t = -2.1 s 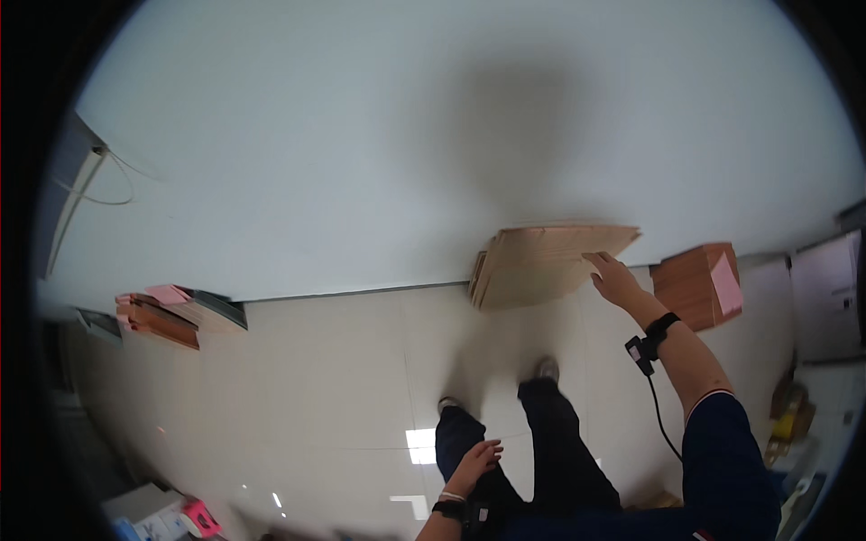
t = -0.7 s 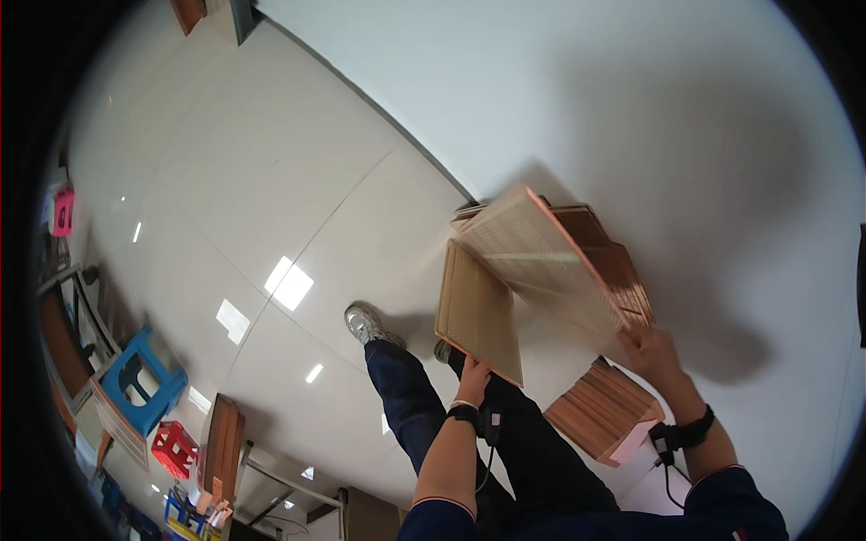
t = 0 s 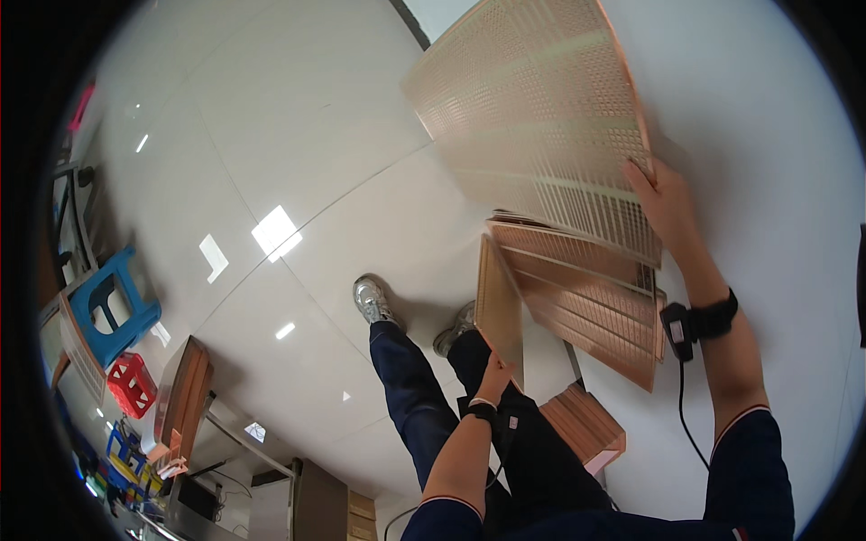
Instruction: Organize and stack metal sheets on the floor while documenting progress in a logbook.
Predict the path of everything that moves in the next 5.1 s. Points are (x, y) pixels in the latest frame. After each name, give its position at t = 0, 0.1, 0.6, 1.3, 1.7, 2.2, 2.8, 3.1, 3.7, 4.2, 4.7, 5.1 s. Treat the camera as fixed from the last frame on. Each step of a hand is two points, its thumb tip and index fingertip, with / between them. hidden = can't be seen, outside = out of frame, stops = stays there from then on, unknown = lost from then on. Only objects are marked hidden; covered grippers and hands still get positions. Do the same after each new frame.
large tan grid-patterned sheet: (541, 122) (534, 115) (532, 91) stops
small plain tan sheet: (498, 308) (501, 304) (491, 302) (412, 161) (433, 104) (453, 92) (453, 92) (453, 92) (453, 92) hidden hidden hidden
large striped copper sheet: (585, 300) (585, 300) (579, 283) (549, 292) (518, 299) (550, 298) (553, 280) (515, 280) (463, 216) (477, 95) (488, 116) (488, 116)
long copper panel with scalloped pattern: hidden hidden hidden hidden hidden hidden hidden (644, 302) (644, 302) (632, 294) (622, 287) (627, 289)
left hand: (513, 362)/(507, 347) (519, 361)/(511, 345) (496, 345)/(496, 347) (401, 179)/(404, 184) (445, 84)/(431, 85) (423, 247)/(424, 239) (363, 352)/(368, 343) (375, 362)/(379, 352) (332, 363)/(338, 352) (318, 374)/(325, 363) (356, 354)/(362, 347) (530, 322)/(529, 317)
right hand: (632, 165)/(637, 163) (623, 136)/(628, 135) (602, 286)/(595, 259) (623, 330)/(641, 309) (588, 350)/(586, 338) (614, 333)/(630, 313) (623, 287)/(641, 265) (582, 348)/(584, 337) (535, 261)/(540, 263) (575, 66)/(564, 48) (627, 332)/(647, 317) (637, 332)/(655, 316)

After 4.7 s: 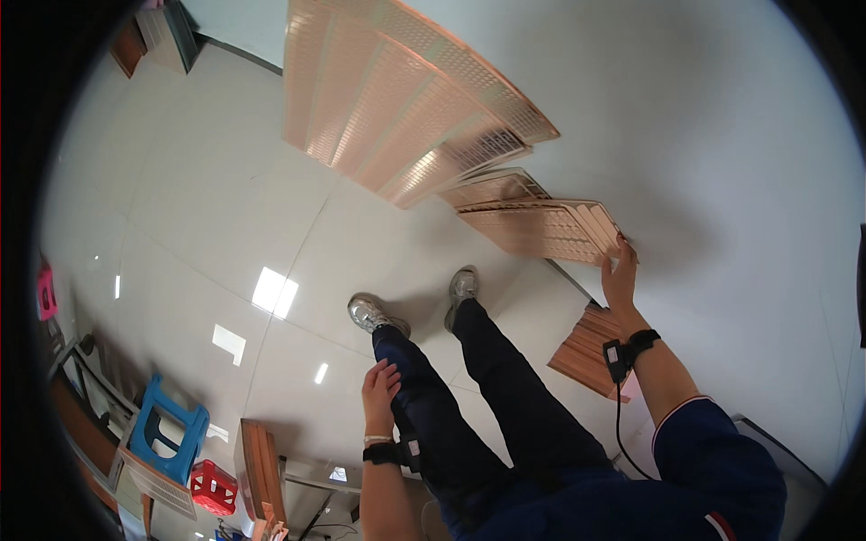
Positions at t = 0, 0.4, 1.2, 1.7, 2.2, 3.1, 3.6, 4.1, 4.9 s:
copper panel with oval patterns: hidden hidden (511, 220) (530, 228) (591, 290) (593, 302) (415, 391) (272, 483) outside
copper panel with irregular patterns: hidden hidden hidden hidden hidden (665, 288) (632, 440) outside (227, 497)
short copper panel with dotted rows: (532, 233) (532, 233) (505, 296) (505, 290) (501, 276) (512, 219) hidden hidden hidden
long copper panel with scalloped pattern: (585, 220) (588, 222) (532, 320) (530, 315) (537, 303) (504, 198) hidden hidden hidden
left hand: (381, 370)/(383, 362) (513, 282)/(513, 277) (497, 291)/(511, 284) (504, 290)/(514, 284) (507, 283)/(518, 281) (430, 333)/(431, 324) (304, 418)/(316, 399) (308, 538)/(306, 526) outside
right hand: (607, 258)/(621, 237) (615, 255)/(627, 234) (559, 248)/(564, 226) (568, 254)/(569, 248) (637, 314)/(641, 310) (668, 346)/(671, 346) (609, 413)/(598, 384) outside (219, 530)/(222, 507)

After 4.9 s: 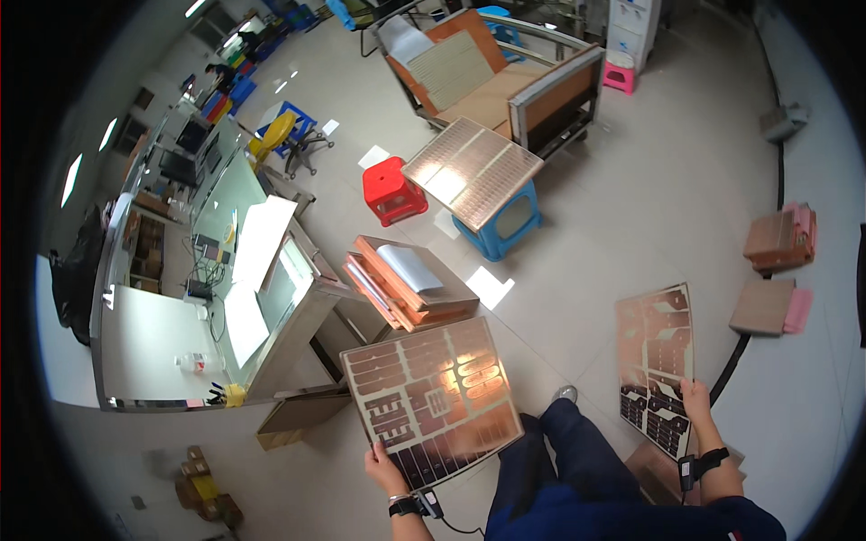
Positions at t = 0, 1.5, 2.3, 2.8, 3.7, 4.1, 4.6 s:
copper panel with oval patterns: (433, 402) (328, 387) (342, 346) (412, 307) (434, 254) (418, 263) (429, 265)
copper panel with irregular patterns: (655, 368) (583, 344) (543, 323) (518, 288) (454, 243) (436, 245) (438, 248)
left hand: (376, 443)/(384, 453) (434, 436)/(434, 441) (299, 429)/(319, 432) (380, 342)/(385, 349) (444, 277)/(446, 284) (434, 283)/(436, 286) (440, 289)/(440, 290)
right hand: (682, 380)/(685, 386) (620, 347)/(627, 351) (579, 338)/(588, 343) (554, 310)/(555, 306) (473, 259)/(476, 258) (460, 254)/(461, 251) (457, 259)/(457, 253)

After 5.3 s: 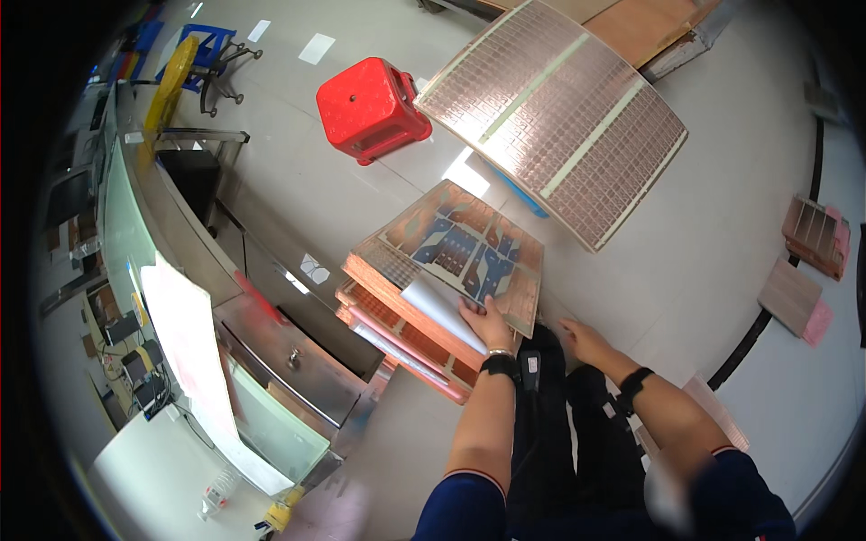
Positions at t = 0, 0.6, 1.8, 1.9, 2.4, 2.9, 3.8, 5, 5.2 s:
copper panel with oval patterns: hidden hidden (477, 456) (461, 454) (389, 434) (368, 419) hidden hidden hidden
copper panel with irregular patterns: (467, 254) (521, 279) (481, 457) (464, 455) (392, 434) (370, 419) hidden hidden hidden
left hand: (487, 298)/(465, 294) (526, 331)/(521, 319) (462, 489)/(464, 479) (450, 482)/(452, 472) (381, 460)/(383, 451) (335, 454)/(333, 447) (436, 488)/(438, 478) (541, 478)/(548, 468) (579, 485)/(584, 480)
right hand: (567, 336)/(559, 318) (632, 395)/(625, 386) (625, 450)/(620, 443) (627, 450)/(622, 443) (635, 441)/(630, 435) (603, 448)/(599, 440) (578, 449)/(569, 440) (545, 444)/(544, 433) (548, 450)/(547, 439)

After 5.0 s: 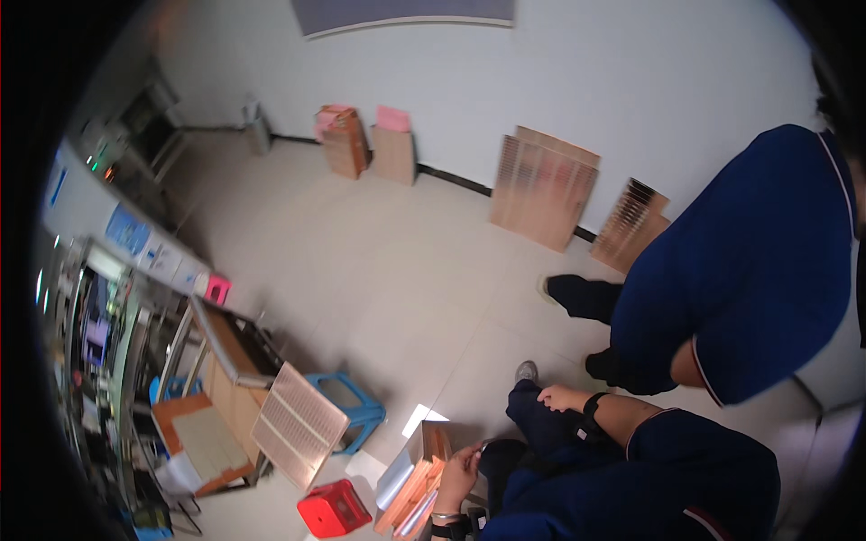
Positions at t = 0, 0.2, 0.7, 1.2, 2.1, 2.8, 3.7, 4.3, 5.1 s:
short copper panel with dotted rows: (625, 241) (625, 241) (625, 241) (625, 241) (619, 239) (607, 269) (615, 262) (614, 262) (622, 256)
long copper panel with scalloped pattern: (636, 203) (636, 203) (636, 203) (636, 203) (636, 203) (636, 203) (629, 210) stops
left hand: (479, 455)/(479, 445) (499, 415)/(502, 406) (556, 325)/(558, 319) (556, 268)/(561, 267) (608, 285)/(608, 286) (607, 275)/(605, 281) (619, 266)/(616, 267) (591, 244)/(597, 252) (604, 241)/(607, 243)
right hand: (544, 400)/(536, 400) (557, 391)/(549, 391) (612, 333)/(603, 332) (632, 297)/(627, 298) (650, 244)/(651, 237) (627, 297)/(622, 290) (648, 222)/(648, 213) (640, 232)/(640, 233) (645, 221)/(645, 224)

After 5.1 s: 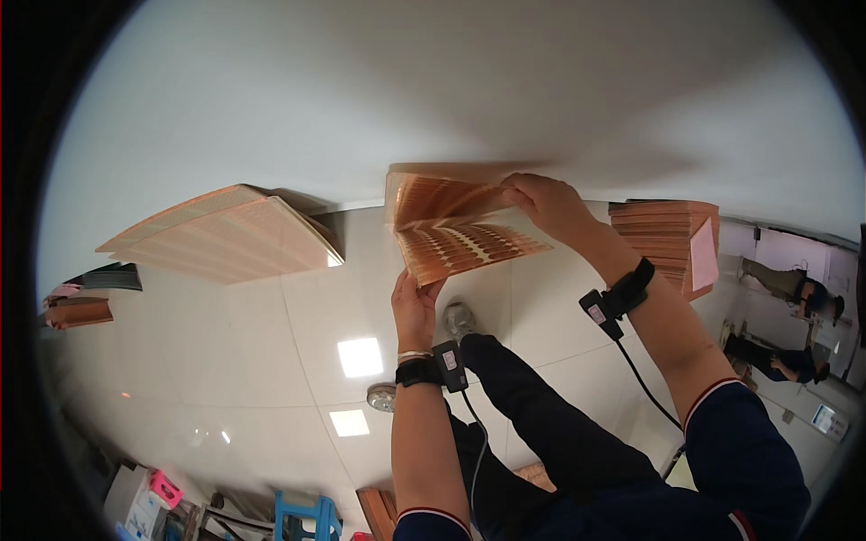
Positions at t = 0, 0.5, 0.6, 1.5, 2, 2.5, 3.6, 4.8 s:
small plain tan sheet: hidden hidden hidden hidden hidden (182, 284) hidden (220, 262)
large striped copper sheet: (230, 243) (230, 243) (230, 243) (230, 243) (222, 243) (228, 307) (271, 366) (257, 366)
short copper panel with dotted rows: (467, 250) (466, 268) (463, 274) (428, 213) stops
long copper panel with scalloped pattern: (449, 195) (446, 190) (441, 192) (417, 176) (417, 176) (417, 176) hidden hidden
left hand: (413, 271)/(422, 257) (417, 304)/(427, 291) (421, 315)/(430, 302) (375, 351)/(379, 333) (321, 395)/(323, 380) (274, 360)/(263, 344) (312, 393)/(306, 384) (309, 392)/(290, 390)
right hand: (509, 192)/(510, 188) (515, 186)/(521, 181) (516, 188)/(521, 184) (422, 228)/(385, 206) (312, 190)/(321, 169) (319, 337)/(312, 326) (289, 219)/(283, 210) (275, 227)/(282, 212)

